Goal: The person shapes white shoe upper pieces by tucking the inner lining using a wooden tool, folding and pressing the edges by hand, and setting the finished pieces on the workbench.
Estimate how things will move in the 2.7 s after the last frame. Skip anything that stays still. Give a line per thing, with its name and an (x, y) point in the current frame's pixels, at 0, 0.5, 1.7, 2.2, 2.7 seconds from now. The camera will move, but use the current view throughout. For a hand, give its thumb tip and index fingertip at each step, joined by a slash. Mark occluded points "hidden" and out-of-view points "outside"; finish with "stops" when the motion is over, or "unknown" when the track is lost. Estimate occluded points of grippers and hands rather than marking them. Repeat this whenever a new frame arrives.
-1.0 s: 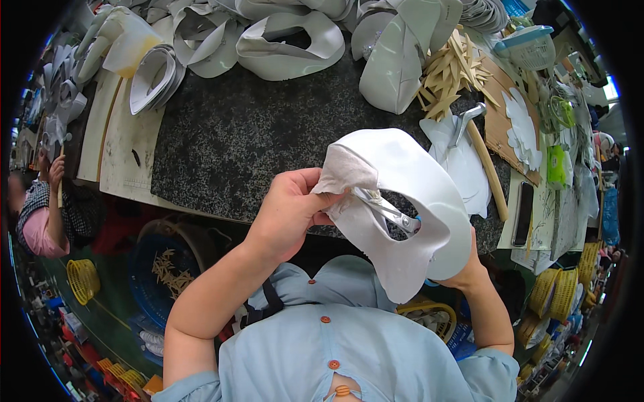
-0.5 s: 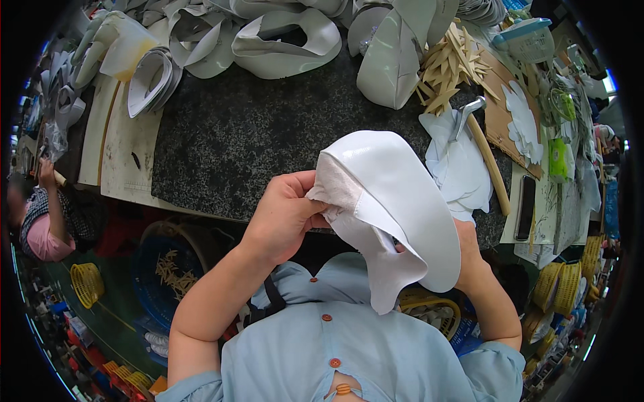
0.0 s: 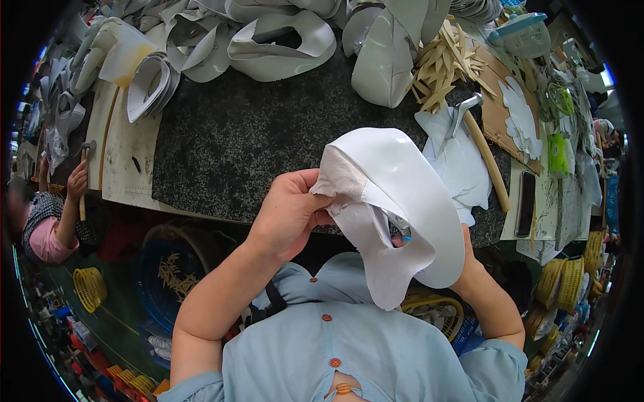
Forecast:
white shoe upper: (392, 211) (256, 199) (311, 115) (319, 114) (312, 113)
blue-handled scissors: (401, 231) (518, 148) (513, 145) stops
left hand: (340, 185)/(351, 177) (308, 174)/(320, 175) (275, 183)/(288, 166) (237, 116)/(267, 108) (423, 212)/(441, 186)
right hand: (404, 251)/(401, 225) (514, 143)/(523, 147) (447, 138)/(453, 137) (440, 182)/(447, 178) (472, 144)/(478, 136)

